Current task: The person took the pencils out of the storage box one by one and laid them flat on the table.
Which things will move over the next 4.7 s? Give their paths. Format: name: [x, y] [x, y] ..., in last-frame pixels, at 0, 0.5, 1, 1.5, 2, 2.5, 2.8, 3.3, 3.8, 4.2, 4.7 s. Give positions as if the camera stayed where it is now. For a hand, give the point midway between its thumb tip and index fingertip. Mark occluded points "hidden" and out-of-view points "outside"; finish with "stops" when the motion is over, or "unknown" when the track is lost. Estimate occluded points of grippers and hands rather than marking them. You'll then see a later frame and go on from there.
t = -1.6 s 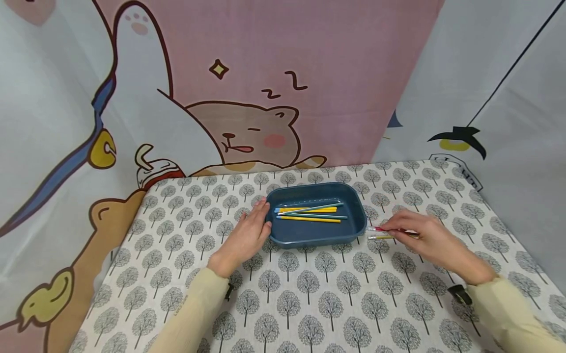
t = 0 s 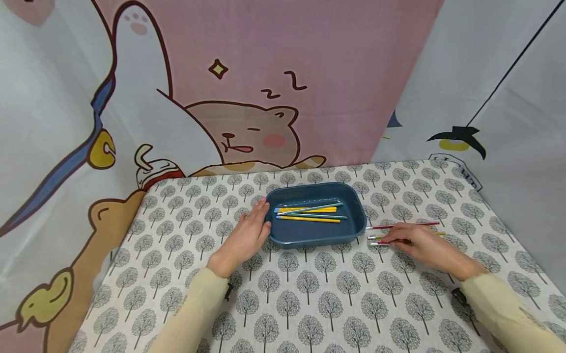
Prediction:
right hand: [392, 245] [392, 247] [392, 249] [395, 246] [399, 244] [397, 235] [386, 230] [357, 217] [327, 211] [312, 209] [301, 208]

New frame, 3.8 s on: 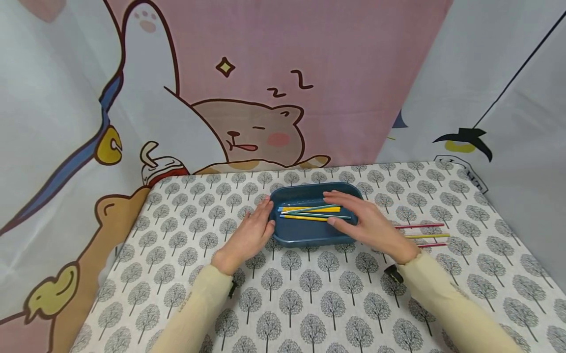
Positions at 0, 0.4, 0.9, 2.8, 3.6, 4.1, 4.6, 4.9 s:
right hand: [332, 210] [316, 208] [305, 207] [303, 214] [303, 213] [302, 208] [305, 204] [308, 201]

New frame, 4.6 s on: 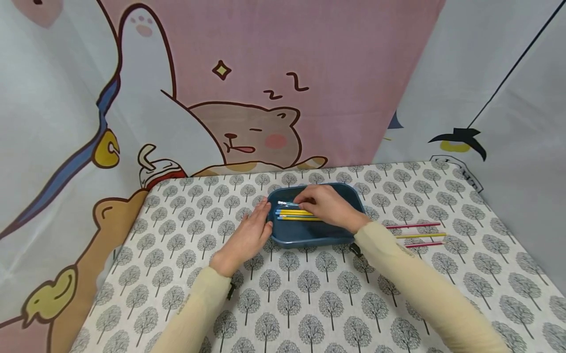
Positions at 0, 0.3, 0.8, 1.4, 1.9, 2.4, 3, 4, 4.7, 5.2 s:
teal pencil with white eraser: [312, 206] [314, 204] [322, 202] [341, 204] [363, 209] [381, 219] [395, 231] [407, 242] [411, 250] [412, 252]
right hand: [302, 204] [305, 202] [314, 200] [335, 204] [357, 209] [375, 219] [388, 230] [402, 246] [401, 253] [401, 255]

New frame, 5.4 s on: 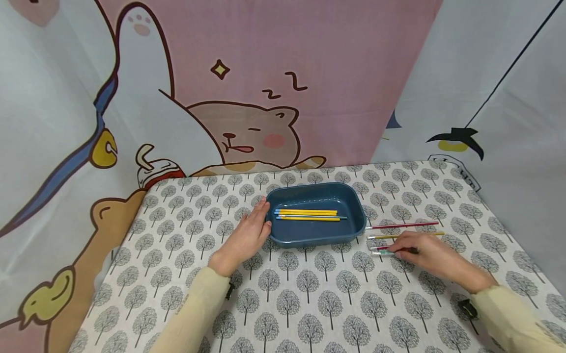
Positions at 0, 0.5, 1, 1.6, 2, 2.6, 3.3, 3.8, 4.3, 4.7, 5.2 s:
right hand: [399, 255] [400, 256] [399, 256] [399, 256] [399, 254] [402, 237] [368, 219] [336, 212] [312, 207] [301, 209] [295, 211]

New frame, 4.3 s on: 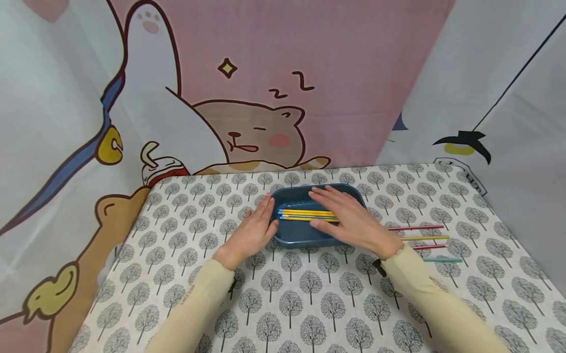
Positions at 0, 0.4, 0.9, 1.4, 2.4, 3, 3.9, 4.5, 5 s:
yellow pencil with blue eraser: [311, 220] [311, 220] [311, 220] [311, 220] [313, 221] [318, 224] [319, 226] [322, 220] [326, 216]
right hand: [317, 208] [305, 209] [299, 211] [297, 216] [298, 224] [301, 228] [303, 231] [308, 221] [313, 214]

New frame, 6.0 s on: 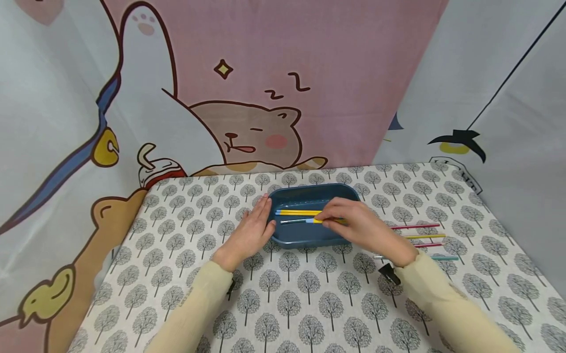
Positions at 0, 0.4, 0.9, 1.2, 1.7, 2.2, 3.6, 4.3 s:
yellow pencil with blue eraser: [341, 223] [358, 230] [379, 241] [391, 249] [404, 258] [414, 261] [418, 264] [417, 265]
right hand: [326, 224] [343, 230] [364, 241] [374, 248] [387, 256] [397, 260] [399, 266] [398, 267]

